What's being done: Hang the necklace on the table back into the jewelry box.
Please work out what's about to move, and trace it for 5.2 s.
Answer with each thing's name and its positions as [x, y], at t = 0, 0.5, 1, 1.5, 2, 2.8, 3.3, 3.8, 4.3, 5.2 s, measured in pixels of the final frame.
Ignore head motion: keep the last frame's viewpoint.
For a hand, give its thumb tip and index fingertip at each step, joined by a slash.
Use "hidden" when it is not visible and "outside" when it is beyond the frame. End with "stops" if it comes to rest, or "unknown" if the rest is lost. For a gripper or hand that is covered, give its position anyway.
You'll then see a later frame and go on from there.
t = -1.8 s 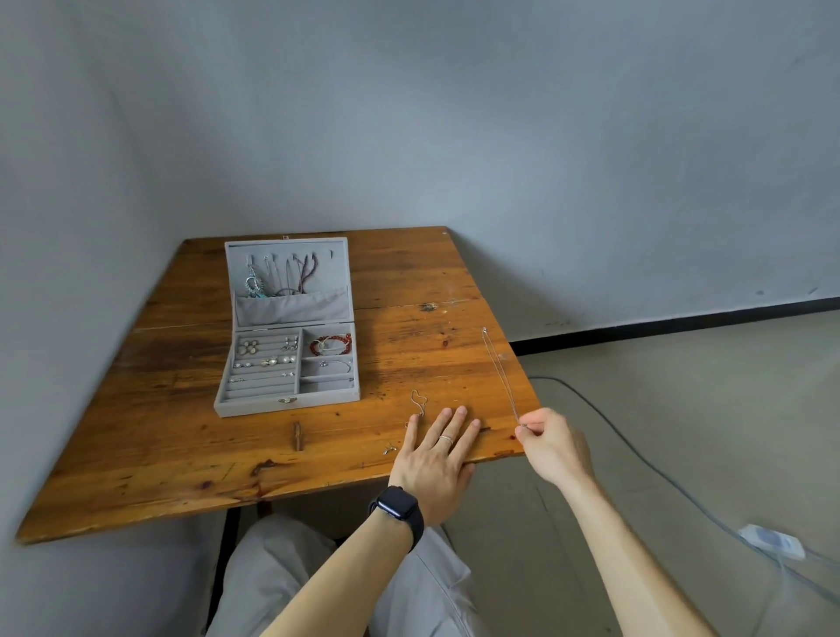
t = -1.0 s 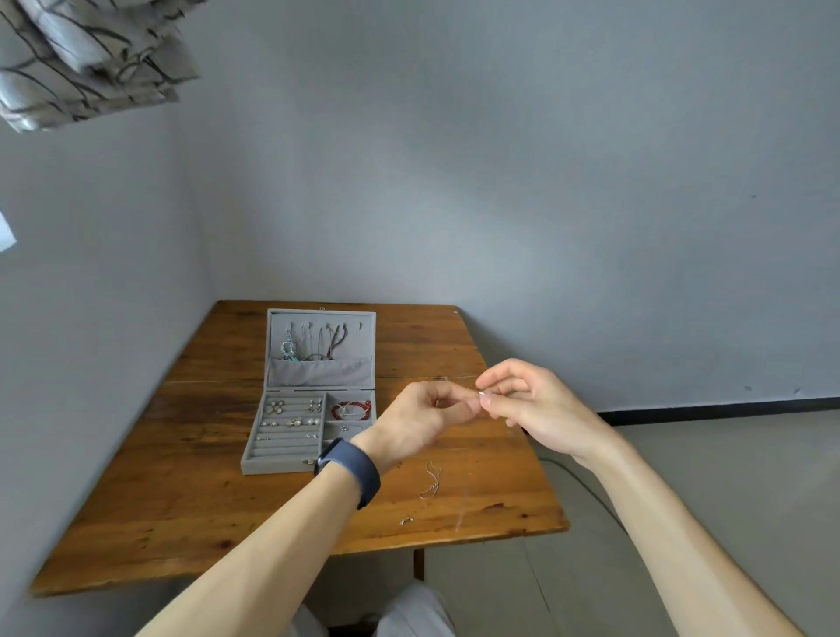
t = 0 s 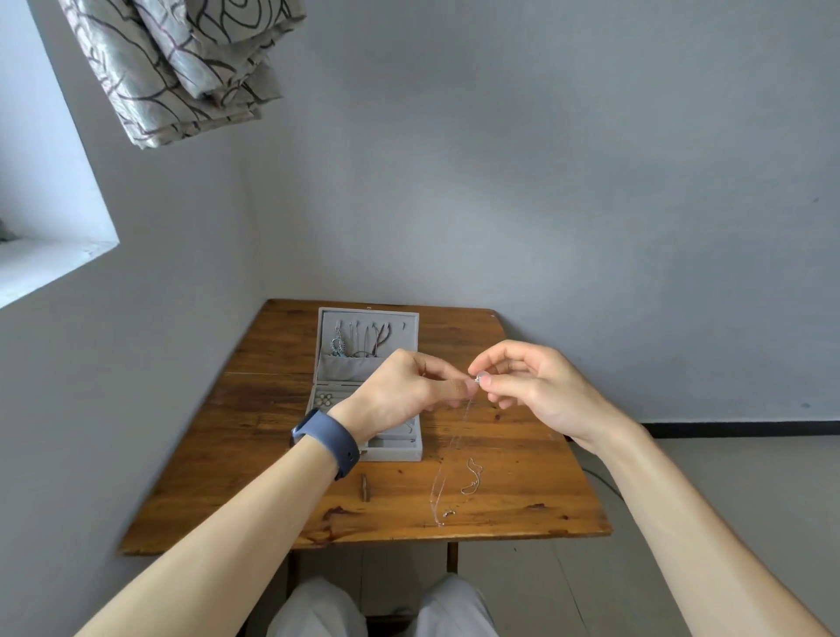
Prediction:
thin silver pendant necklace: [449, 453] [488, 397] [486, 459] [478, 432] [507, 378] [471, 355] stops
left hand: [476, 381]/[476, 386] [470, 404]/[455, 434] [409, 470]/[421, 456] [417, 391]/[424, 397] [454, 359]/[456, 361] [426, 349]/[430, 346] [436, 345]/[437, 341] [467, 400]/[469, 381] [422, 512]/[424, 488] [424, 522]/[421, 492]
right hand: [478, 379]/[469, 373] [504, 365]/[497, 360] [549, 464]/[544, 452] [543, 462]/[537, 454] [555, 388]/[554, 380] [517, 353]/[513, 352] [516, 360]/[514, 352] [517, 418]/[510, 407] [469, 521]/[466, 508] [499, 497]/[496, 496]

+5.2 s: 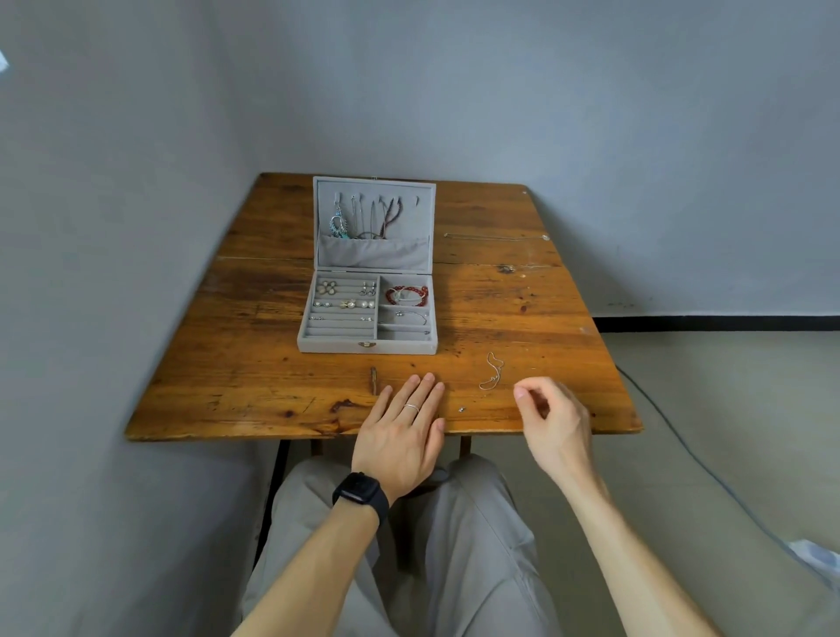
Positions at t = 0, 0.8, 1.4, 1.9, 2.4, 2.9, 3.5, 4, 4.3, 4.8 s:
small silver earring: [462, 408] hidden hidden hidden hidden [541, 245] stops
short silver chain bracelet: [492, 373] [492, 373] [492, 373] [492, 373] [492, 373] [492, 373] [492, 373] [493, 369] [495, 384] [493, 402]
left hand: [438, 418]/[436, 387] [453, 395]/[451, 393] [512, 270]/[505, 275] [539, 245]/[537, 249] [545, 237]/[542, 242] [536, 243]/[536, 241] [496, 304]/[500, 277] [453, 410]/[447, 371] stops
right hand: [522, 394]/[518, 393] [533, 404]/[528, 401] [550, 330]/[545, 330] [558, 257]/[554, 258] [553, 244]/[550, 244] [554, 248]/[553, 246] [531, 349]/[526, 335] [493, 408]/[492, 391] [485, 431]/[492, 412] [490, 432]/[490, 431]

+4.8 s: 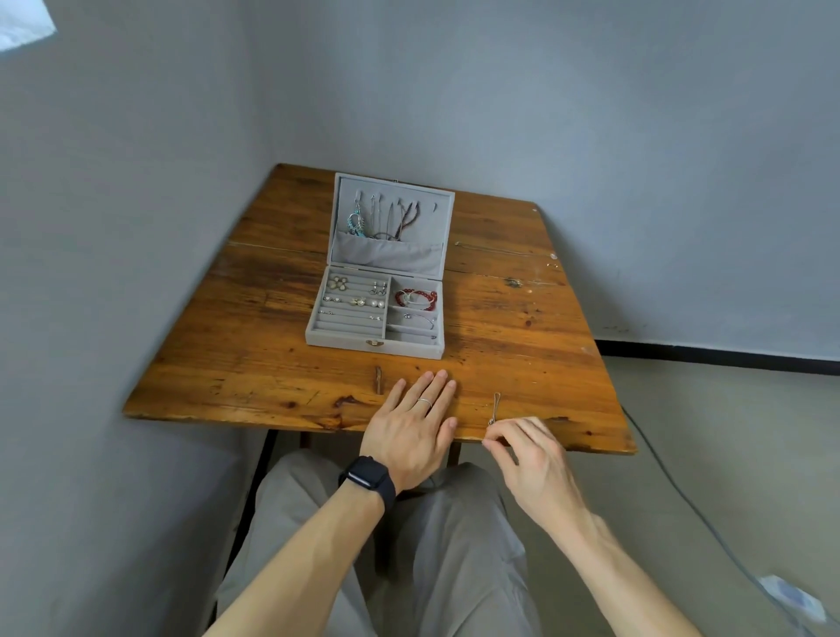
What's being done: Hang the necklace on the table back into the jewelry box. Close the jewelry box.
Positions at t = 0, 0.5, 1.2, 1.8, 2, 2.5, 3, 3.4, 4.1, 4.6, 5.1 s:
short silver chain bracelet: [495, 411] [516, 413] [575, 327] [556, 267] [538, 265] [546, 269] stops
left hand: [453, 415]/[450, 377] [453, 413]/[450, 376] [528, 319]/[525, 293] [528, 278]/[522, 258] [528, 278]/[520, 259] [532, 278]/[536, 260] [532, 279]/[533, 260] [532, 279]/[531, 256] [521, 296]/[516, 275] [410, 308]/[408, 278] [338, 234]/[320, 212]
right hand: [490, 441]/[490, 440] [525, 390]/[521, 396] [580, 314]/[577, 321] [559, 251]/[556, 256] [551, 252]/[549, 256] [563, 264]/[561, 269] [568, 273]/[565, 276] [568, 273]/[566, 274] [545, 311]/[542, 298] [479, 339]/[477, 326] [451, 312]/[455, 291]

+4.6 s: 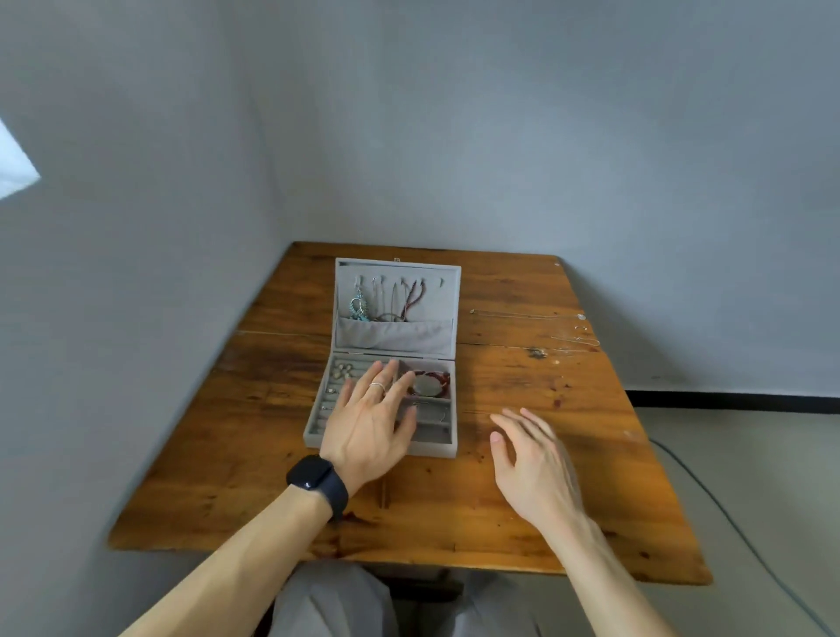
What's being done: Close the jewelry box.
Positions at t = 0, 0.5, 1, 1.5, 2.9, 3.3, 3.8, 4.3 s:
gray jewelry box: [391, 359] [391, 359] [392, 359] [390, 372] [387, 399] stops
left hand: [413, 404]/[411, 367] [337, 322]/[320, 299] [344, 280]/[338, 251] [330, 311]/[338, 297] [314, 426]/[344, 375] [338, 427]/[339, 388] stops
right hand: [496, 433]/[495, 413] [465, 396]/[469, 370] [464, 397]/[469, 372] [464, 396]/[468, 373] [437, 425]/[461, 401] [436, 427]/[462, 401] [376, 441]/[457, 403] [370, 454]/[458, 406]

